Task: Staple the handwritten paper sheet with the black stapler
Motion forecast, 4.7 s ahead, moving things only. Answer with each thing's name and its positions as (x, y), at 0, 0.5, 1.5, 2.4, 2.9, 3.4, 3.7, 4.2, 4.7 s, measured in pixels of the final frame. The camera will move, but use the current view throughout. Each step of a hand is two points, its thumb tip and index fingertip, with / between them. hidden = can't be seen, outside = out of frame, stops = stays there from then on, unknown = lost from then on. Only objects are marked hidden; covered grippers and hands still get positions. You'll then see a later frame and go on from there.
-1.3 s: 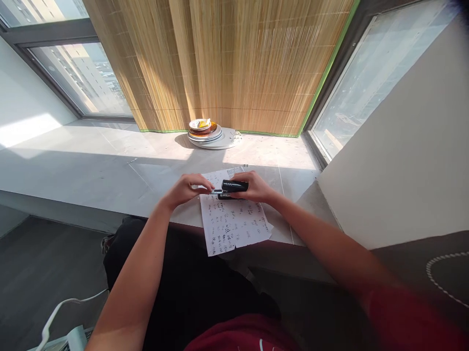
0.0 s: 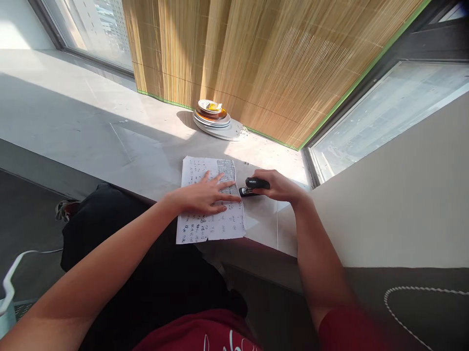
black stapler: (255, 186) (255, 186) (251, 189) (245, 188) (245, 188) (242, 189) (254, 192) (251, 185) (255, 182)
left hand: (226, 209)/(240, 202) (225, 211)/(239, 202) (224, 210)/(240, 201) (223, 210)/(241, 200) (223, 210)/(240, 201) (223, 209)/(238, 201) (222, 208)/(237, 199) (221, 207)/(239, 197) (223, 199)/(238, 191)
right hand: (252, 191)/(255, 188) (253, 190)/(255, 188) (249, 193)/(247, 190) (241, 192)/(242, 191) (241, 191)/(243, 192) (240, 192)/(239, 192) (251, 195)/(253, 192) (247, 186)/(253, 186) (252, 188)/(256, 184)

